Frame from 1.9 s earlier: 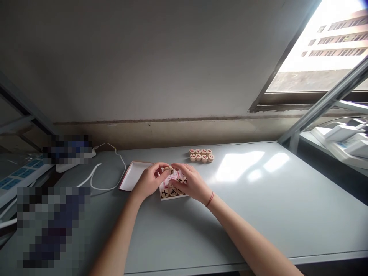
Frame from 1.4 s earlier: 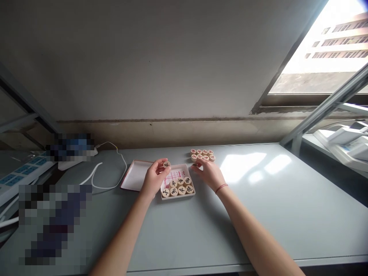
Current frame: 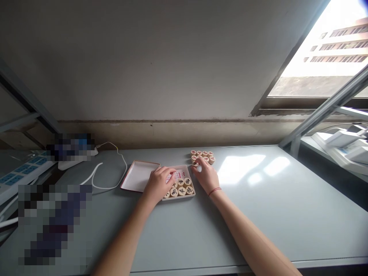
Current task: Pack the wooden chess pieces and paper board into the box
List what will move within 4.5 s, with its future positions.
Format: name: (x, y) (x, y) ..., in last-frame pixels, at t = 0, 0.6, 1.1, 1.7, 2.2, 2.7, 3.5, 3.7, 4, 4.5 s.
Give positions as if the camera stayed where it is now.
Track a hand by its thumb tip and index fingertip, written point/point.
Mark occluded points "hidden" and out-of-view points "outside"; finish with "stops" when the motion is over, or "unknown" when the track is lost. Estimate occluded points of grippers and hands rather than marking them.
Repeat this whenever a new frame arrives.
round wooden chess piece: hidden hidden (177, 171) (204, 167) (204, 166) hidden hidden hidden hidden hidden
round wooden chess piece: hidden hidden (172, 169) (159, 163) (180, 173) (204, 164) stops
round wooden chess piece: (181, 182) (181, 182) (181, 182) (181, 182) hidden hidden hidden hidden (186, 170) (208, 164)
left hand: (173, 175)/(177, 173) (171, 180)/(172, 186) (175, 170)/(173, 169) (165, 163)/(160, 158) (182, 177)/(182, 170) (179, 177)/(181, 169) (177, 179)/(178, 182) (180, 181)/(179, 184) (179, 175)/(179, 174) (176, 169)/(174, 167)
right hand: (194, 167)/(194, 164) (182, 168)/(187, 179) (177, 178)/(176, 169) (205, 167)/(205, 169) (183, 173)/(181, 173) (205, 167)/(205, 166) (191, 171)/(189, 172) (186, 175)/(184, 179) (186, 177)/(183, 167) (208, 167)/(207, 160)

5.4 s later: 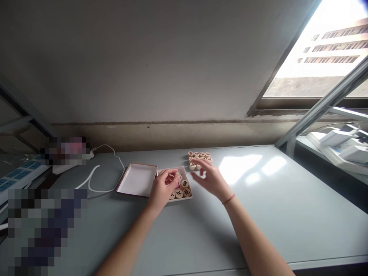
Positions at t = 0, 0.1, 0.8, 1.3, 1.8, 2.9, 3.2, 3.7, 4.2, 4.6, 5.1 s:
round wooden chess piece: (178, 176) (179, 175) (207, 165) stops
round wooden chess piece: (185, 184) (185, 184) (185, 184) (185, 184) hidden (211, 168) (212, 167) hidden hidden hidden hidden
round wooden chess piece: hidden hidden hidden hidden hidden (175, 173) (179, 176) (200, 166) (212, 164) stops
left hand: (178, 176)/(178, 173) (179, 175)/(177, 173) (174, 173)/(175, 172) (176, 177)/(179, 177) (186, 184)/(184, 185) (179, 178)/(177, 171) (181, 180)/(180, 173) (183, 183)/(184, 173) (180, 182)/(184, 181) (160, 176)/(166, 179) (166, 189)/(166, 193)
right hand: (193, 172)/(189, 163) (183, 181)/(177, 173) (208, 167)/(208, 168) (206, 167)/(205, 162) (185, 175)/(184, 178) (212, 168)/(213, 169) (210, 164)/(211, 163) (199, 167)/(198, 164) (213, 167)/(212, 165) (186, 176)/(184, 180) (189, 176)/(184, 179)

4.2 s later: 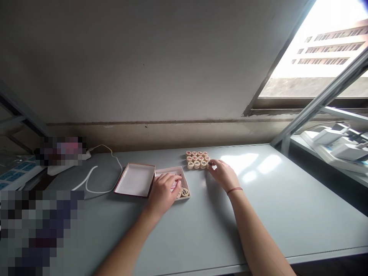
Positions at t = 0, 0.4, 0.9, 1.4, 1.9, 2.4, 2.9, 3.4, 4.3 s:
round wooden chess piece: hidden (161, 194) (161, 194) (162, 190) (175, 178) (193, 175) hidden hidden hidden
round wooden chess piece: hidden hidden hidden hidden hidden (169, 172) (171, 176) (172, 178) (192, 172)
left hand: (178, 182)/(182, 181) (158, 177)/(164, 179) (164, 190)/(164, 194) (163, 189)/(163, 191) (174, 174)/(177, 173) (171, 170)/(170, 169) (175, 179)/(175, 172) (181, 179)/(175, 177) (175, 182)/(177, 180)
right hand: (211, 166)/(209, 165) (184, 176)/(182, 180) (187, 176)/(182, 179) (186, 176)/(181, 179) (176, 183)/(173, 176) (192, 177)/(193, 177) (187, 175)/(188, 171) (180, 185)/(172, 182) (195, 176)/(193, 173)

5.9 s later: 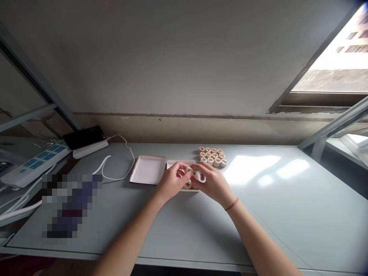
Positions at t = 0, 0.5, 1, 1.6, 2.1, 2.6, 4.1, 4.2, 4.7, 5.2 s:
round wooden chess piece: (194, 173) (216, 174) hidden hidden hidden hidden hidden hidden hidden hidden
round wooden chess piece: (188, 170) (182, 168) (190, 175) (216, 173) (214, 171) (213, 167) stops
round wooden chess piece: (187, 185) (187, 185) hidden hidden hidden hidden (190, 171) (194, 172) (225, 171) hidden
left hand: (191, 172)/(188, 172) (183, 172)/(186, 165) (193, 179)/(196, 170) (192, 179)/(196, 173) (192, 180)/(196, 177) (192, 180)/(193, 178) (192, 171)/(190, 168) (190, 169)/(187, 166) (184, 168)/(186, 162) (193, 176)/(193, 167)
right hand: (194, 176)/(191, 171) (218, 174)/(220, 175) (191, 178)/(192, 179) (218, 173)/(219, 173) (217, 173)/(217, 173) (215, 170)/(215, 170) (191, 177)/(189, 172) (193, 175)/(191, 171) (226, 173)/(227, 173) (208, 169)/(209, 170)

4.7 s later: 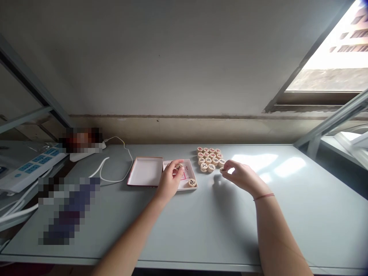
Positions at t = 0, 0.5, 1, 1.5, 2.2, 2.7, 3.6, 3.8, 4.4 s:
round wooden chess piece: (179, 166) (187, 173) (212, 164) (219, 169) (218, 166) stops
round wooden chess piece: (192, 182) (192, 182) (192, 182) (192, 182) (193, 178) (194, 175) (230, 168) (225, 172) (225, 171)
round wooden chess piece: hidden hidden hidden hidden hidden hidden (181, 168) (183, 167) (193, 176)
left hand: (182, 168)/(184, 163) (191, 176)/(191, 167) (194, 180)/(194, 167) (190, 180)/(194, 174) (193, 184)/(191, 185) (190, 179)/(194, 176) (184, 171)/(184, 164) (187, 171)/(185, 164) (194, 181)/(197, 169)
right hand: (224, 172)/(225, 173) (206, 169)/(207, 170) (210, 166)/(207, 163) (218, 172)/(219, 171) (193, 175)/(189, 177) (200, 176)/(191, 173) (229, 168)/(234, 170) (226, 173)/(230, 175) (191, 178)/(193, 181)

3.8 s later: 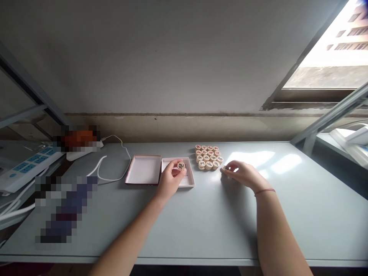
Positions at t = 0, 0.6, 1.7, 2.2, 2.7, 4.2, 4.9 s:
round wooden chess piece: (181, 166) (190, 174) (222, 167) stops
folded paper chess board: (185, 176) (185, 176) (185, 176) (174, 172) (172, 173) (216, 183) (216, 183)
shallow cardboard box: (177, 172) (177, 172) (177, 172) (175, 174) (177, 173) (178, 162) (178, 162)
red-edged box lid: (144, 170) (144, 170) (144, 170) (142, 171) (144, 173) (148, 164) (148, 164)
left hand: (184, 169)/(183, 162) (192, 179)/(195, 167) (192, 186)/(194, 182) (170, 185)/(171, 174) (165, 188)/(165, 188) (173, 185)/(171, 187) (177, 187)/(173, 191)
right hand: (223, 170)/(227, 172) (188, 176)/(191, 179) (221, 168)/(225, 168) (185, 170)/(182, 170) (177, 170)/(176, 170) (191, 189)/(191, 194) (183, 183)/(185, 188)

